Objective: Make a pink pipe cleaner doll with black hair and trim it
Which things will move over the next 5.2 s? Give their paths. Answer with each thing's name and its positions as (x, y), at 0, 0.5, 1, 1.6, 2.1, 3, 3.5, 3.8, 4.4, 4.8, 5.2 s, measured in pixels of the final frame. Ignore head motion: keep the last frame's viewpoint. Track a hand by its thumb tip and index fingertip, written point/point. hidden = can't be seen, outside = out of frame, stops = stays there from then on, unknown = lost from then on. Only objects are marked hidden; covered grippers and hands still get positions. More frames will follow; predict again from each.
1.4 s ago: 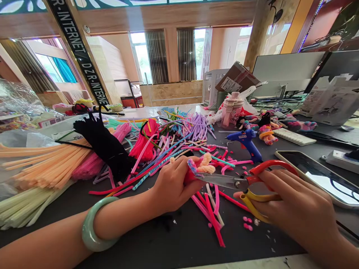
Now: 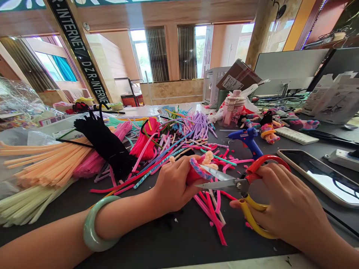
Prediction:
pink pipe cleaner doll with black hair: (199, 167) (201, 171) (202, 174) (201, 174) (201, 174) (201, 172) (200, 172) (200, 172) (199, 170) (200, 171) (201, 172)
scissors with red and yellow handles: (242, 186) (241, 190) (241, 194) (241, 195) (241, 195) (240, 193) stops
left hand: (206, 180)/(201, 160) (210, 187)/(209, 164) (212, 194)/(212, 170) (213, 194)/(213, 171) (209, 189)/(212, 171) (207, 186)/(210, 167) (206, 184)/(210, 165) (207, 183)/(208, 166) (207, 179)/(203, 166) (208, 181)/(207, 169) (208, 181)/(205, 169)
right hand: (239, 191)/(250, 181) (235, 196)/(250, 186) (233, 201)/(252, 191) (238, 197)/(256, 196) (238, 197)/(253, 194) (232, 202)/(253, 193) (235, 198)/(251, 191) (232, 200)/(254, 193) (240, 191)/(254, 189) (239, 194)/(255, 192) (238, 192)/(255, 188)

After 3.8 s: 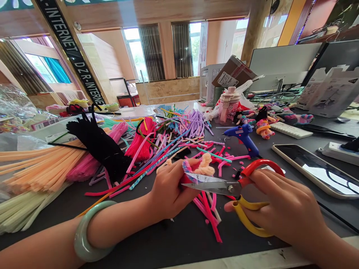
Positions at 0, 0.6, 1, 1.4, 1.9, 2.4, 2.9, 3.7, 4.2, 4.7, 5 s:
left hand: (200, 182)/(202, 164) (200, 177)/(197, 165) (202, 179)/(200, 167) (201, 180)/(199, 168) (203, 179)/(201, 167) (203, 177)/(200, 168) (203, 175)/(194, 176) (201, 176)/(193, 177) (201, 174)/(194, 175) stops
right hand: (227, 197)/(248, 189) (234, 188)/(248, 186) (233, 191)/(248, 188) (232, 189)/(248, 185) (229, 195)/(247, 188) (233, 189)/(248, 191) stops

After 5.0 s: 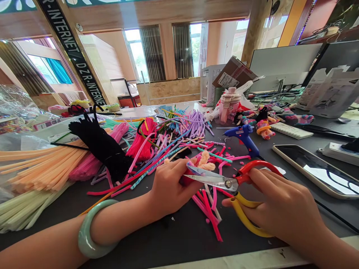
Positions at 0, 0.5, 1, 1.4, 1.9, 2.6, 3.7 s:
pink pipe cleaner doll with black hair: (195, 167) (195, 167) (195, 167) (197, 170) (197, 169) (196, 160) (201, 162)
scissors with red and yellow handles: (232, 184) (232, 185) (231, 185) (239, 180) (245, 166) (243, 173) (244, 176)
left hand: (203, 173)/(196, 172) (205, 176)/(197, 173) (204, 176)/(198, 169) (209, 178)/(199, 173) (200, 174)/(200, 161) (188, 165)/(203, 163) (211, 208)/(213, 181)
right hand: (233, 190)/(247, 187) (233, 191)/(247, 188) (236, 187)/(248, 187) (238, 185)/(253, 192) (238, 174)/(258, 181) (239, 183)/(250, 183) (234, 187)/(249, 187)

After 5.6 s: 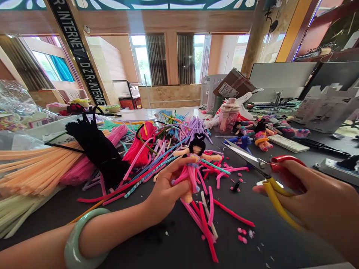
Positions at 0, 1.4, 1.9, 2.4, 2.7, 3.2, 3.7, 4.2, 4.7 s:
pink pipe cleaner doll with black hair: (191, 168) (204, 183) stops
scissors with red and yellow handles: (265, 167) hidden (263, 182) (263, 181) (263, 181) (260, 181) stops
left hand: (195, 185)/(197, 161) (199, 192)/(208, 181) (198, 192)/(206, 180) (198, 189)/(206, 180) stops

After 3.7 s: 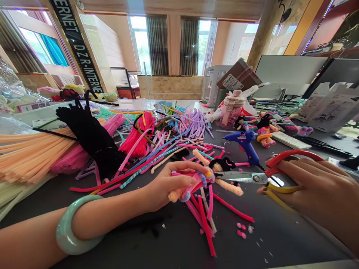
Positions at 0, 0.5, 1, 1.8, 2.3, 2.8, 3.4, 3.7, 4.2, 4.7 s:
right hand: (269, 182)/(273, 174) (270, 180)/(274, 175) (270, 180)/(273, 173) (276, 178)/(275, 176) (270, 178)/(272, 170) (270, 181)/(279, 171) (269, 180)/(276, 170) stops

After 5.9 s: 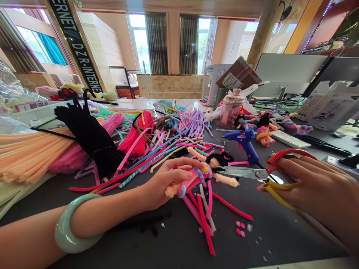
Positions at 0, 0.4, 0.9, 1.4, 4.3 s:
pink pipe cleaner doll with black hair: (201, 173) (201, 173) (201, 174) (202, 174) (210, 166)

